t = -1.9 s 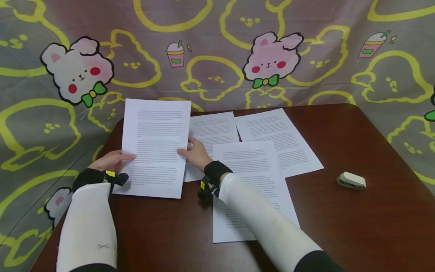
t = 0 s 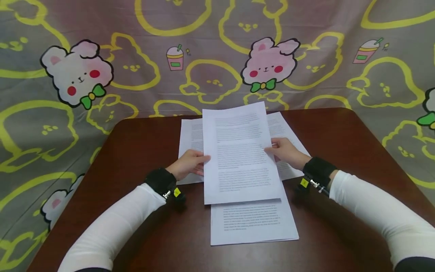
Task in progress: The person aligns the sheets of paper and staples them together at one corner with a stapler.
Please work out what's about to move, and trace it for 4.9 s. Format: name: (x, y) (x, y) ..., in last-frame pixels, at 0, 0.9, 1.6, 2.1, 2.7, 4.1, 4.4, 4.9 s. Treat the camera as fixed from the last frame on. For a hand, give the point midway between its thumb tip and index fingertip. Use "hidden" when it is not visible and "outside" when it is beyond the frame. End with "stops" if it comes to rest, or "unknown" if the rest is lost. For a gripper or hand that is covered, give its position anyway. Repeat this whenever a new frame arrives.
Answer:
printed paper sheet: (239, 154) (251, 186) (251, 190) stops
left hand: (203, 158) (210, 189) (208, 193) (208, 194) (206, 194) (177, 148) (168, 138) (164, 136)
right hand: (253, 147) (263, 176) (263, 180) (264, 182) (264, 183) (236, 143) (226, 133) (226, 132)

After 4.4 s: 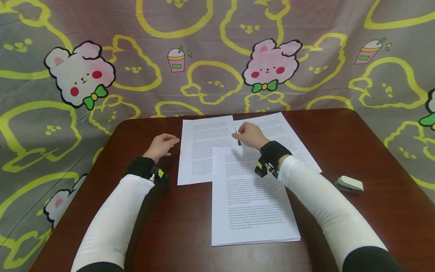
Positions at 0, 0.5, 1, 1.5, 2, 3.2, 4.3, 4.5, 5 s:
printed paper sheet: (207, 147) (207, 147) (207, 147) (203, 149) (192, 145) (173, 140) (221, 139) (230, 147) (248, 168)
left hand: (170, 138) (165, 137) (167, 137) (175, 144) (163, 142) (145, 135) (185, 137) (193, 144) (208, 161)
right hand: (227, 134) (227, 133) (225, 133) (220, 134) (214, 134) (193, 135) (237, 130) (246, 137) (261, 158)

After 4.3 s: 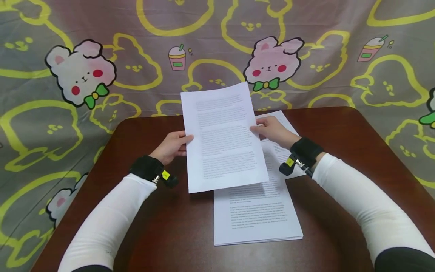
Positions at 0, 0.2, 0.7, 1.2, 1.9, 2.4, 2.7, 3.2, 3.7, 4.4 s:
printed paper sheet: (222, 138) (231, 146) (250, 166) (252, 181) (254, 189) stops
left hand: (187, 136) (195, 143) (209, 160) (211, 173) (212, 181) (210, 183) (210, 183) (207, 183) (209, 173) (220, 139)
right hand: (239, 128) (248, 136) (263, 157) (265, 171) (267, 177) (269, 179) (268, 180) (268, 180) (267, 178) (273, 135)

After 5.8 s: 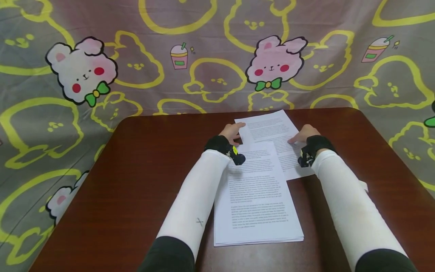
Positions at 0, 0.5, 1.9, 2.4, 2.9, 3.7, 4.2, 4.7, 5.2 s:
printed paper sheet: (277, 142) (279, 138) (319, 122) (320, 126) (304, 130) (271, 138) (253, 163) (251, 179) (253, 189)
left hand: (231, 125) (233, 125) (248, 119) (273, 124) (265, 127) (231, 131) (215, 153) (213, 168) (213, 177)
right hand: (282, 139) (288, 138) (338, 116) unknown

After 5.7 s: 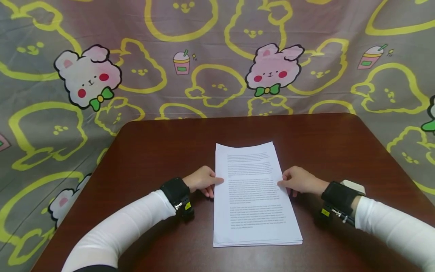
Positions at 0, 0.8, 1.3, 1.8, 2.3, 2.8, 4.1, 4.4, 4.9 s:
stack of printed papers: (254, 194) (254, 194) (254, 194) (254, 194) (254, 194) (252, 193) (251, 147) (248, 138) (247, 140)
left hand: (213, 184) (210, 184) (209, 182) (206, 169) (207, 166) (203, 163) (210, 133) (208, 131) (216, 138)
right hand: (268, 184) (270, 185) (271, 182) (271, 171) (268, 171) (267, 167) (263, 131) (263, 126) (256, 130)

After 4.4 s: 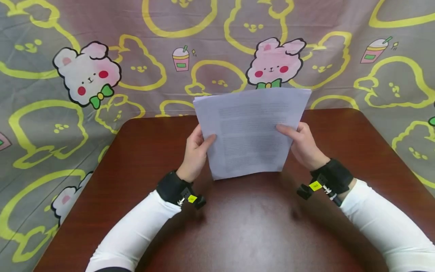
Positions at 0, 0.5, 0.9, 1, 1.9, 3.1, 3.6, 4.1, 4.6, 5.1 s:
stack of printed papers: (249, 136) (248, 137) (248, 137) (248, 135) (253, 186) (250, 191) stops
small white stapler: (357, 184) (357, 184) (357, 184) (357, 184) (357, 184) (357, 184) (357, 184) (351, 184) (326, 169) (303, 156)
left hand: (208, 128) (216, 135) (217, 138) (217, 137) (222, 172) (216, 164) stops
right hand: (264, 124) (257, 127) (256, 131) (255, 130) (257, 167) (287, 161) (329, 180) (333, 183) (308, 170) (288, 158)

